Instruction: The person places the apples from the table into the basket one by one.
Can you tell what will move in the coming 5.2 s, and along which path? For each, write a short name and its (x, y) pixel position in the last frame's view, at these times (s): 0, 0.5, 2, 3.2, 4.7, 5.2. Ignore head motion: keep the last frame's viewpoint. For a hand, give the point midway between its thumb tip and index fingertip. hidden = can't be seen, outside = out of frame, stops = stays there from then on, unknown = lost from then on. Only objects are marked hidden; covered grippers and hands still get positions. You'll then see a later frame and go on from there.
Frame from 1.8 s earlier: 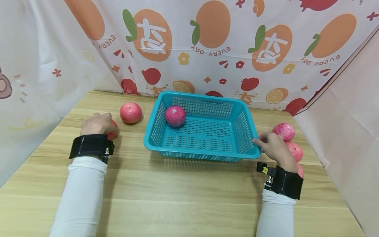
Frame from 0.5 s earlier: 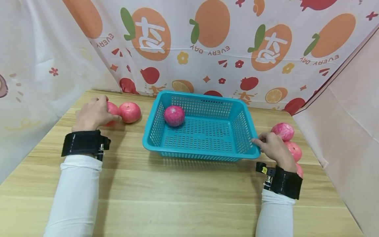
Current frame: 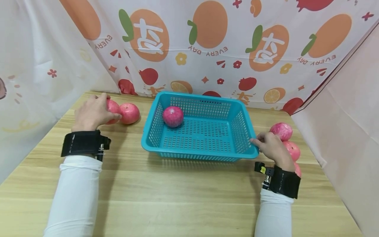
red apple: (110, 111) (115, 105) (137, 93) (159, 89) (176, 97) (184, 100)
left hand: (104, 108) (109, 101) (131, 88) (155, 88) (172, 95) (180, 99)

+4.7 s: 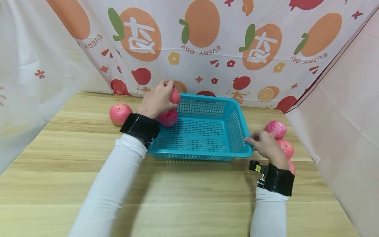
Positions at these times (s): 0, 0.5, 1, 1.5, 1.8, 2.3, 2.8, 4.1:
red apple: (169, 97) (177, 100) (181, 102) (184, 105) (184, 105) (188, 106) (189, 109) (188, 119)
left hand: (165, 95) (173, 99) (178, 101) (180, 103) (181, 105) (185, 106) (186, 109) (184, 117)

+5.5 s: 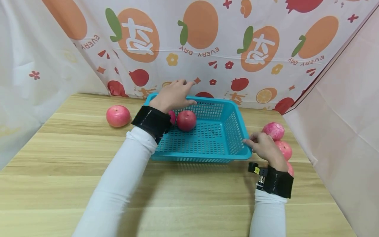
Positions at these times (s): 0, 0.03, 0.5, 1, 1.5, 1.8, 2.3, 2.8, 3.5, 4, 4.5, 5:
left hand: (185, 94) (184, 93) (169, 88) (156, 84) (145, 84) (140, 85) (132, 88) (124, 90) (122, 97) (121, 102) (117, 106) (117, 108)

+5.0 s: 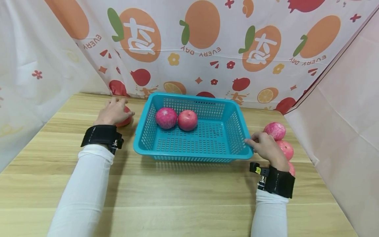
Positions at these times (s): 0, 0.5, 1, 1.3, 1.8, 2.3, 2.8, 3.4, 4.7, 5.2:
red apple: (121, 117) (121, 116) (121, 116) (121, 115) (122, 112) (123, 105) (125, 102) (127, 97) (139, 87) (146, 87)
left hand: (119, 107) (117, 112) (117, 112) (117, 112) (117, 108) (117, 101) (118, 98) (120, 92) (133, 83) (140, 83)

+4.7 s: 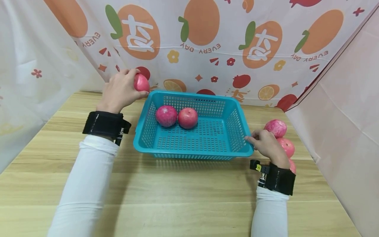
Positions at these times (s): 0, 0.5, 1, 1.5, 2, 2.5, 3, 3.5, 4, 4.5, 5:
red apple: (139, 85) (145, 85) (149, 85) (154, 86) (157, 87) (164, 88) (170, 89) (179, 90) (185, 94) (190, 96) (194, 99)
left hand: (132, 81) (139, 81) (143, 82) (148, 84) (152, 85) (158, 86) (165, 87) (175, 89) (182, 93) (186, 95) (190, 99)

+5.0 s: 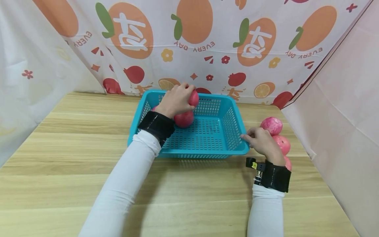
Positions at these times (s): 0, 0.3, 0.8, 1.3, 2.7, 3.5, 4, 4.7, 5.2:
red apple: (189, 98) (191, 99) (196, 102) (203, 104) (208, 113) (207, 118) stops
left hand: (185, 98) (188, 99) (193, 102) (200, 104) (206, 112) (204, 117) (203, 117) (205, 106) (198, 101)

